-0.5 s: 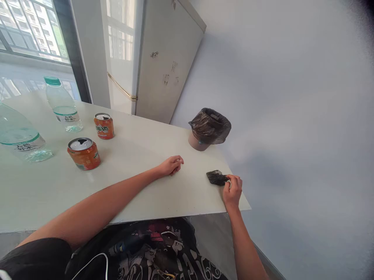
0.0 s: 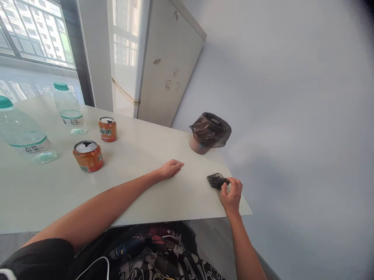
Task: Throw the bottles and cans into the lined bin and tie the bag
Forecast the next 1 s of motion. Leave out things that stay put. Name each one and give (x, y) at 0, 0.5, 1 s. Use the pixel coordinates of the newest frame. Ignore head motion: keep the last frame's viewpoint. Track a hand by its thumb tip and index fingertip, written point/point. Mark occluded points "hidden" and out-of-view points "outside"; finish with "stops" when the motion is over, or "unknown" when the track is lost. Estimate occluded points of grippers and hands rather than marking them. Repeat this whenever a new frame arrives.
right hand: (226, 184)/(226, 180) (225, 149)/(225, 145) (207, 129)/(207, 126)

